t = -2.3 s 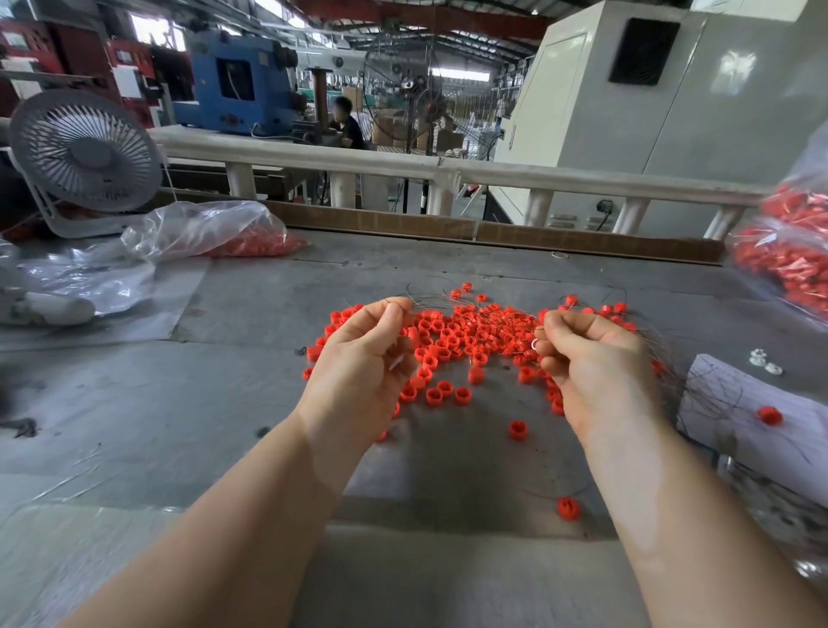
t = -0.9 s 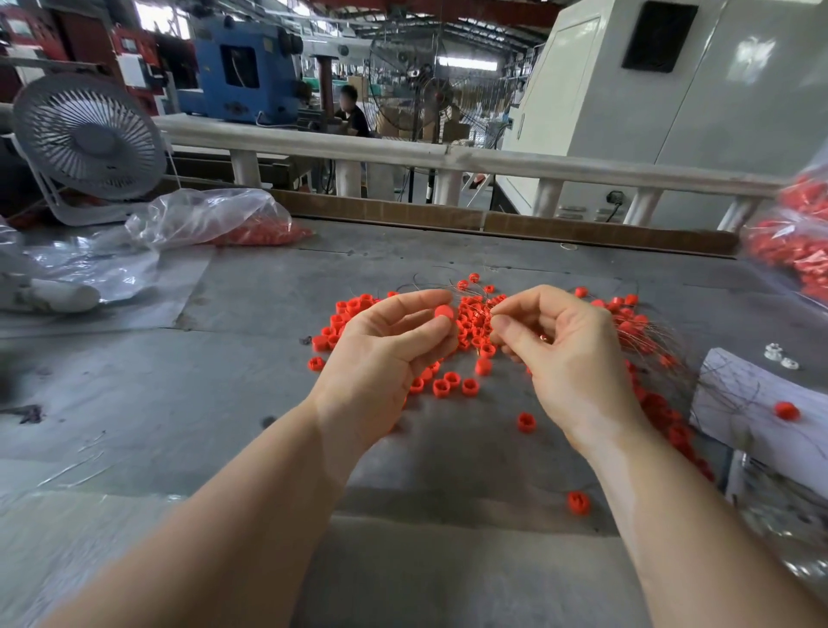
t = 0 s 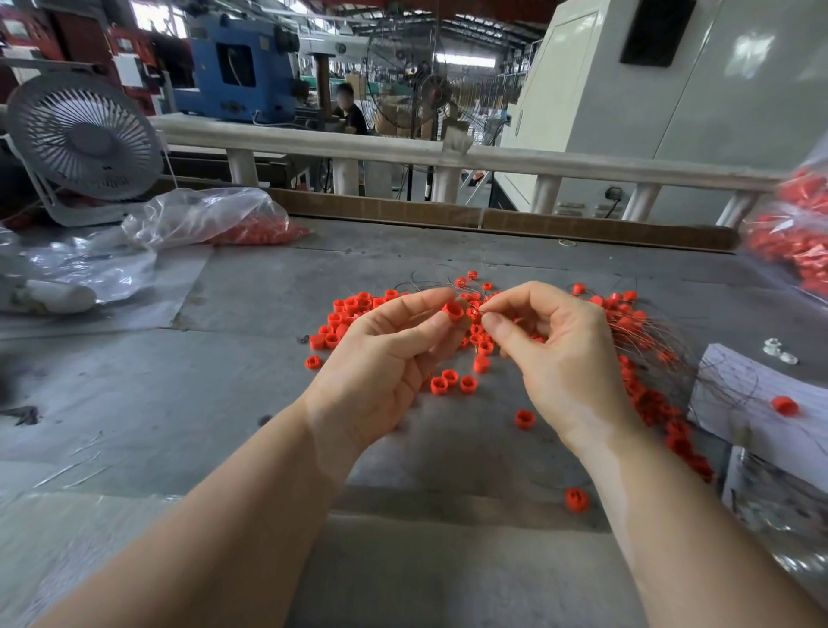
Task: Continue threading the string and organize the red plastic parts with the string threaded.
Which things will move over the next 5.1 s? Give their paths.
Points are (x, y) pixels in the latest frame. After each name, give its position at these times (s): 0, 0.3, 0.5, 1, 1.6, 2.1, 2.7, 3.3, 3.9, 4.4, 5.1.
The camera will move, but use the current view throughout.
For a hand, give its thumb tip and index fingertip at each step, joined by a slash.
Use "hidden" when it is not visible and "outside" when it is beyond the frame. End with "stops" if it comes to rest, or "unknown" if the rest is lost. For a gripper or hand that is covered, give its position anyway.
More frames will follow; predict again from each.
thin twisted wire string: (481, 315) (486, 307) (486, 307) (486, 308) (486, 308) (486, 306) (521, 375) (526, 392) (525, 396) (514, 385) (518, 388)

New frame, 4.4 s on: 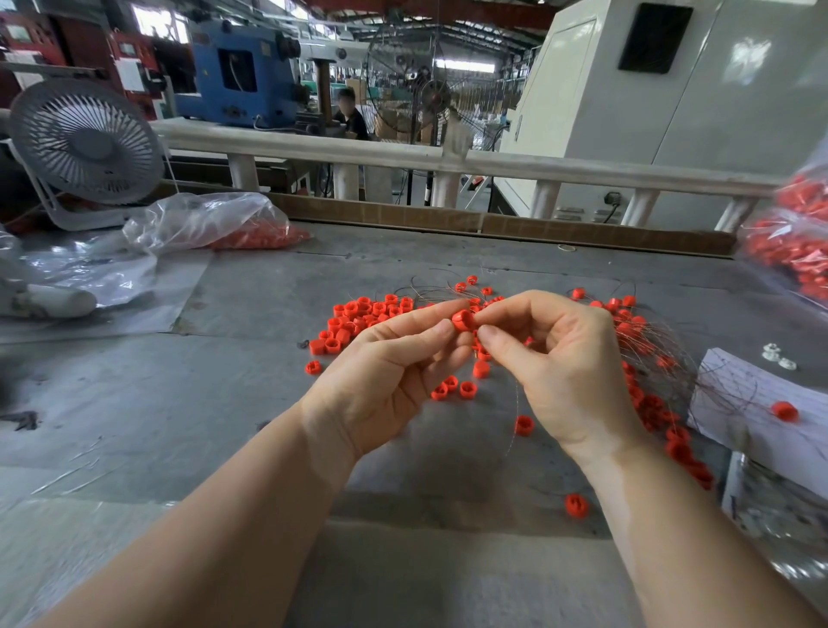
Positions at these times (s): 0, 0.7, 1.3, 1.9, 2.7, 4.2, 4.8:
thin twisted wire string: (516, 388) (520, 392) (518, 391) (519, 387) (521, 386) (529, 388) (488, 328)

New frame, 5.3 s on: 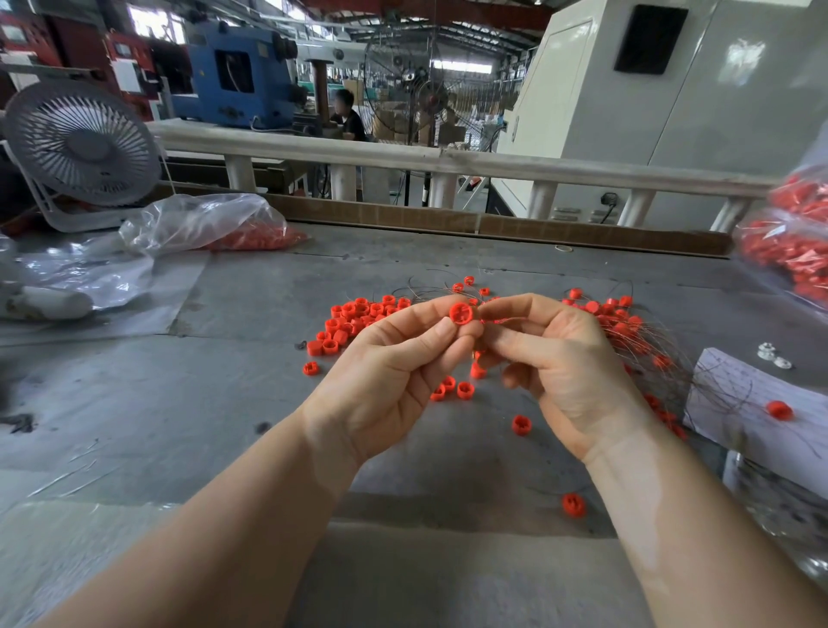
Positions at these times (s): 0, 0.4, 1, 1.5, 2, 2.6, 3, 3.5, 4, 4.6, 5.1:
red plastic cap: (461, 313) (464, 317) (436, 315) (434, 316) (424, 314) (432, 321) (437, 324) stops
thin twisted wire string: (484, 325) (484, 336) (492, 333) (498, 348) (492, 378) (489, 389) (495, 393) stops
left hand: (452, 330)/(475, 305) (457, 331)/(477, 305) (437, 323)/(444, 307) (433, 326)/(440, 309) (424, 322)/(431, 306) (432, 330)/(439, 314) stops
right hand: (479, 329)/(475, 312) (468, 345)/(465, 324) (514, 341)/(513, 334) (529, 353)/(511, 351) (491, 367)/(474, 365) (538, 350)/(507, 330) (523, 354)/(479, 321) (571, 351)/(538, 333) (548, 360)/(496, 342) (497, 362)/(486, 353) (499, 362)/(482, 343)

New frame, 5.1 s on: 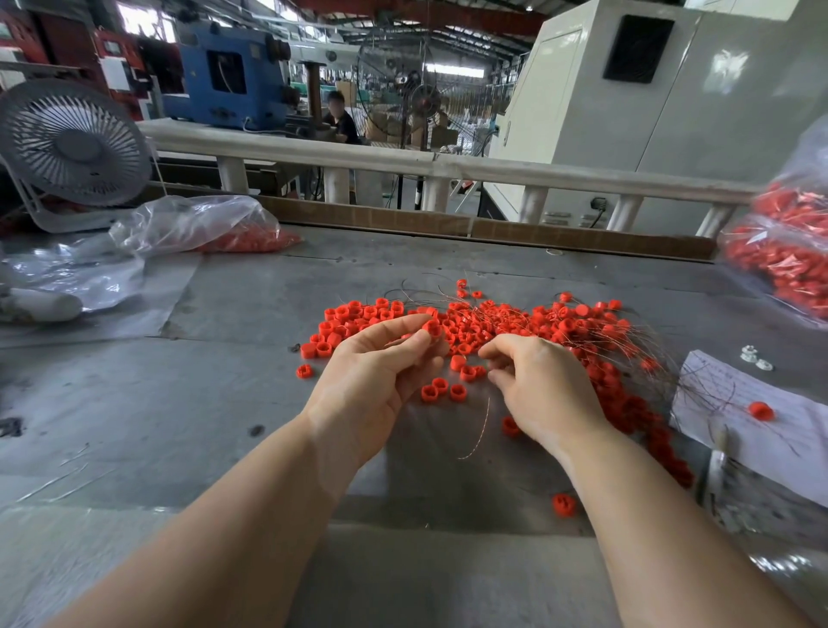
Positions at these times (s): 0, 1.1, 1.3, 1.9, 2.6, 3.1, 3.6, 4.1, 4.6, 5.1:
red plastic cap: (432, 329) (435, 330) (438, 328) (442, 332) (448, 331) stops
thin twisted wire string: (489, 399) (491, 407) (488, 409) (484, 420) (491, 425) (489, 425) (490, 426) (489, 436) (472, 431) (492, 431)
small red plastic insert: (483, 369) (466, 348) (467, 342) (464, 338) (465, 329) (467, 327) (467, 321) (467, 326) (454, 332) (454, 327)
left hand: (430, 337)/(438, 319) (435, 336)/(442, 321) (436, 334)/(444, 318) (440, 336)/(446, 321) (446, 337)/(455, 321) (445, 333)/(457, 316) (447, 334)/(459, 316) (452, 341)/(464, 323) (444, 339)/(455, 323) (446, 339)/(459, 317)
right hand: (491, 365)/(475, 346) (476, 346)/(464, 339) (472, 339)/(455, 326) (462, 342)/(452, 326) (460, 340)/(462, 323) (461, 338)/(463, 314) (465, 327)/(465, 307) (466, 323)/(462, 318) (460, 330)/(448, 323) (460, 330)/(454, 321)

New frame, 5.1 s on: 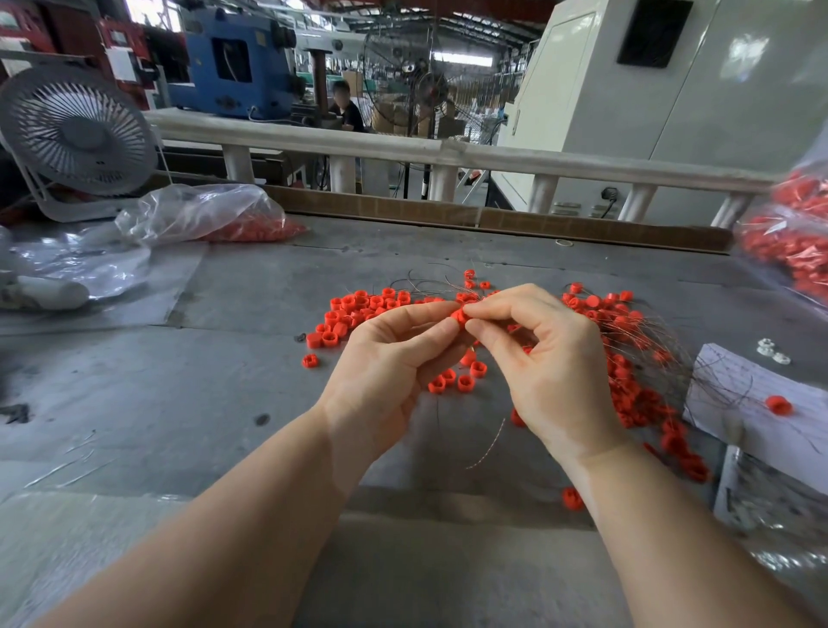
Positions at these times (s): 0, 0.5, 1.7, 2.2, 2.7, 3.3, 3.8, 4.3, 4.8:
red plastic cap: (459, 319) (460, 312) (462, 311) (463, 309) (464, 310) (467, 312) (466, 317) (462, 317) (476, 319)
thin twisted wire string: (502, 422) (504, 434) (499, 435) (502, 434) (497, 432) (470, 447) (421, 461) (427, 451) (413, 443)
right hand: (470, 319)/(463, 310) (475, 313)/(469, 316) (476, 311)/(471, 314) (477, 312)/(474, 310) (477, 312)/(471, 313) (479, 309)/(476, 315) (478, 317)/(471, 320) (458, 341)/(461, 325) (469, 326)/(481, 323)

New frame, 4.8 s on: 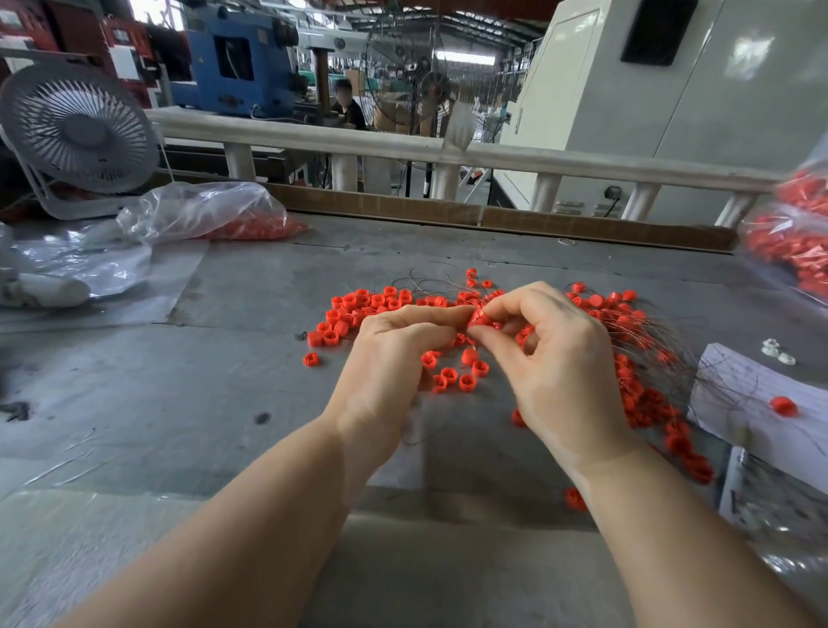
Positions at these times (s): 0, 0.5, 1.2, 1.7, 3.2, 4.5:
thin twisted wire string: (414, 443) (479, 390) (463, 408) (451, 285) stops
left hand: (450, 333)/(482, 308) (462, 336)/(486, 315) (469, 303)/(485, 327) (467, 327)/(478, 305) (468, 325)/(436, 316) (470, 332)/(473, 320)
right hand: (471, 325)/(483, 322) (479, 320)/(481, 317) (470, 325)/(473, 324) (467, 323)/(479, 296) (487, 309)/(474, 304) (450, 335)/(444, 310)

